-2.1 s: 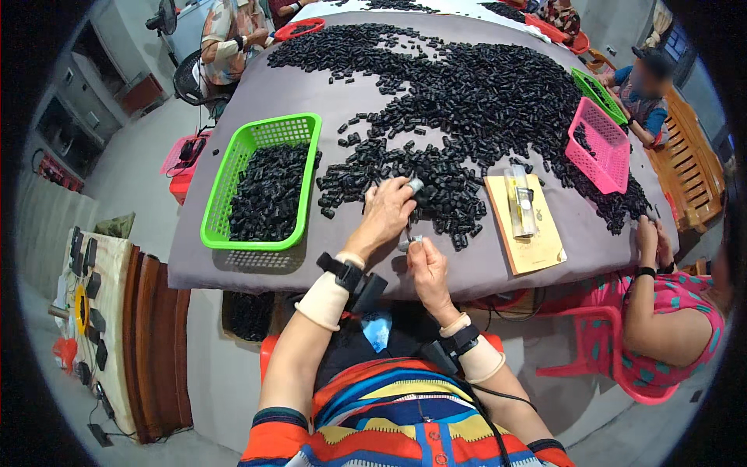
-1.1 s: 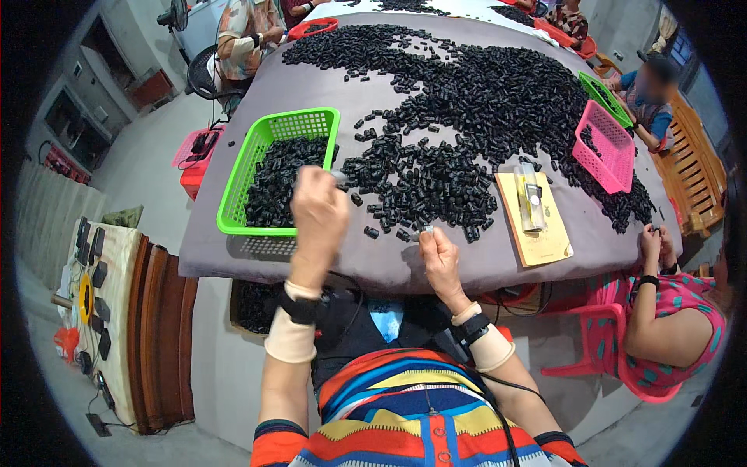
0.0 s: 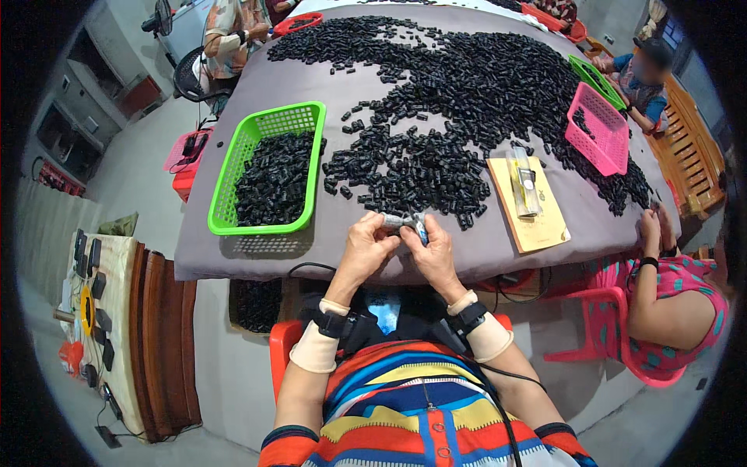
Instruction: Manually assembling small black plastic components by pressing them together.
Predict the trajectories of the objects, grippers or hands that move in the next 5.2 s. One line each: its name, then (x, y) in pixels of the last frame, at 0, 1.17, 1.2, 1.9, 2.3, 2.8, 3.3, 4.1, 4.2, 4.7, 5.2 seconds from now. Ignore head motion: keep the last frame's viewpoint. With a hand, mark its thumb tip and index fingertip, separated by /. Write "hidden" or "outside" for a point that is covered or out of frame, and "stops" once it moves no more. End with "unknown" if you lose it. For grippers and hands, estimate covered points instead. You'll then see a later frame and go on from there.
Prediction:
small trimming blade with taped handle: (420, 229) (400, 225) (400, 225) (399, 227) (404, 226) (402, 227) (404, 226) (398, 231) stops
left hand: (398, 238)/(395, 231) (380, 223)/(384, 208) (379, 224)/(383, 209) (380, 225)/(385, 210) (378, 228)/(383, 216) stops
right hand: (404, 229)/(417, 232) (402, 232)/(411, 240) (401, 233)/(411, 240) (399, 235)/(407, 241) (402, 232)/(413, 242) (400, 235)/(410, 242) (401, 234)/(409, 240) (396, 239)/(404, 242) (395, 240)/(403, 243) stops

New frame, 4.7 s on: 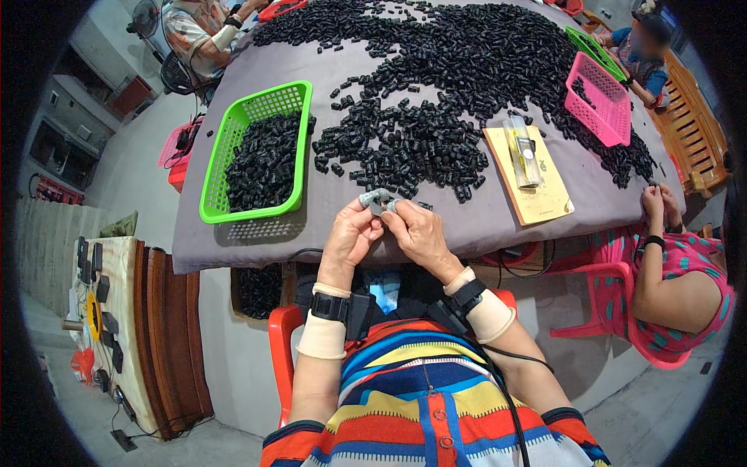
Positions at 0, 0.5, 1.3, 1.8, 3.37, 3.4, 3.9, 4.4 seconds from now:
small trimming blade with taped handle: (390, 204) (388, 204) (389, 206) (389, 206) (391, 205) (393, 204) (412, 191) hidden
left hand: (374, 208)/(379, 196) (375, 206)/(380, 195) (374, 207)/(380, 197) (374, 205)/(380, 198) (373, 204)/(378, 197) (373, 204)/(378, 197) (321, 164)/(318, 149) (391, 202)/(389, 191)
right hand: (387, 214)/(395, 218) (384, 213)/(394, 217) (385, 216)/(397, 220) (386, 214)/(396, 218) (386, 211)/(397, 216) (387, 211)/(398, 216) (409, 196)/(414, 210) unknown

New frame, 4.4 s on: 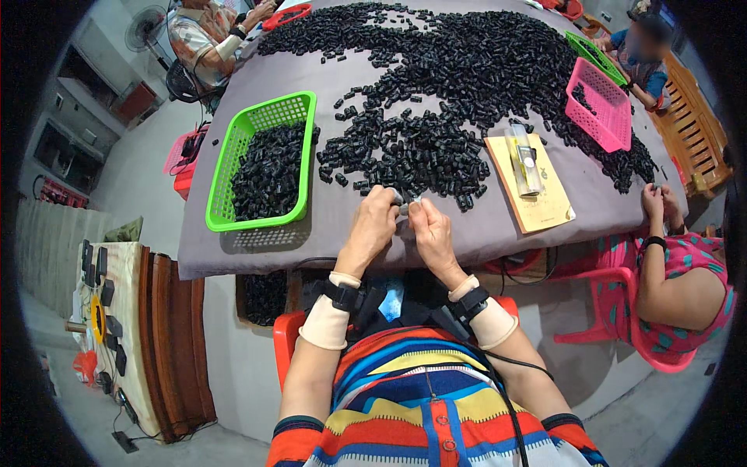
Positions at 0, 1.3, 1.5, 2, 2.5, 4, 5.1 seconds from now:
small black plastic cap: (394, 202) (383, 213) stops
left hand: (395, 210)/(392, 200) (374, 209)/(382, 199) (372, 211)/(380, 202) (374, 212)/(378, 199) (377, 214)/(382, 199) stops

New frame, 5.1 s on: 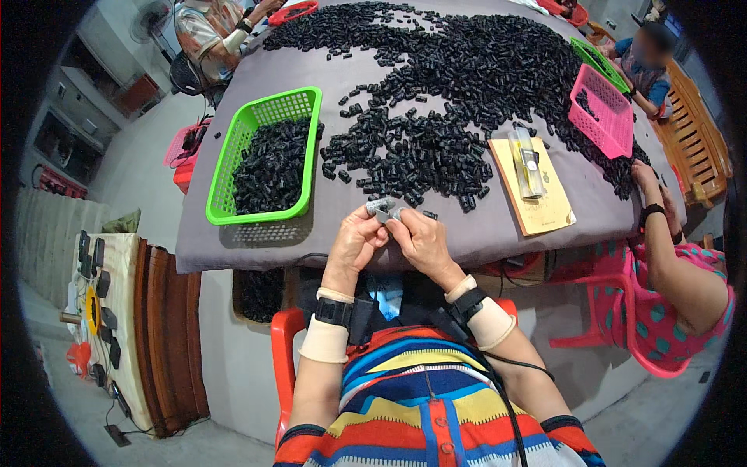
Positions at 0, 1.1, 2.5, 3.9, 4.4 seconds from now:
small trimming blade with taped handle: (394, 214) (419, 202) (402, 214) stops
left hand: (382, 215)/(387, 204) (373, 207)/(374, 195) (382, 209)/(387, 195) stops
right hand: (391, 221)/(403, 227) (418, 204)/(416, 222) (397, 220)/(406, 227) (392, 223)/(404, 227) (391, 222)/(402, 226)

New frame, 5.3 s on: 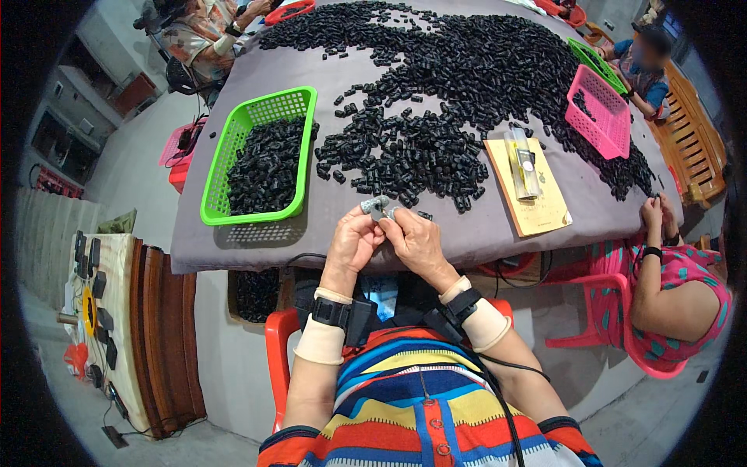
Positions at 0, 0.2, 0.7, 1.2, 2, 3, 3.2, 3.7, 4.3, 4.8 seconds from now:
small trimming blade with taped handle: (389, 212) (390, 209) (410, 203) (417, 200) (414, 212) (406, 204) (402, 206) (391, 217) (401, 207) (404, 215)
small black plastic cap: hidden hidden hidden (363, 190) (393, 213) (386, 213) (383, 214) (376, 217) (382, 213) (383, 216)
left hand: (375, 215)/(381, 201) (375, 215)/(381, 201) (312, 169)/(309, 155) (365, 189)/(366, 178) (385, 214)/(386, 211) (378, 211)/(383, 202) stops
right hand: (383, 222)/(396, 227) (385, 216)/(396, 222) (405, 207)/(409, 219) (414, 202)/(407, 215) (398, 212)/(409, 219) (403, 210)/(406, 221) (399, 212)/(406, 222) (388, 226)/(399, 230) (394, 216)/(404, 223) (389, 216)/(404, 221)

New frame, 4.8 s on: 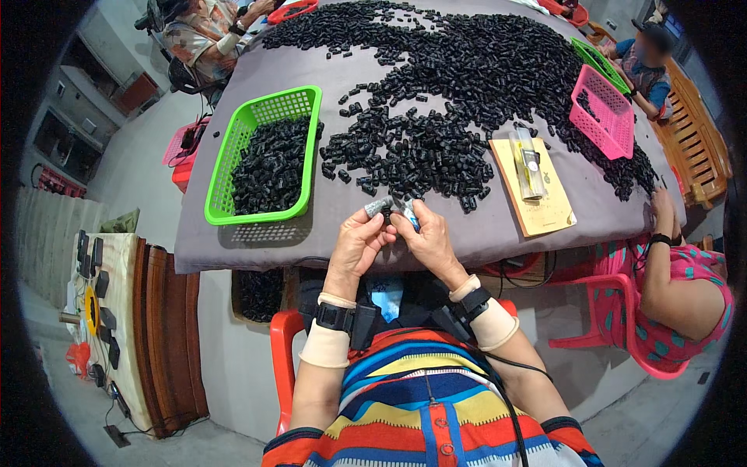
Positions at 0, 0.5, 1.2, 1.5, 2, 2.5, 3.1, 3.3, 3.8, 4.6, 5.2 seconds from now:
small trimming blade with taped handle: (410, 215) (409, 215) (397, 215) (397, 217) (394, 216) (393, 215) (391, 214) (390, 213) (390, 212) (391, 213) hidden

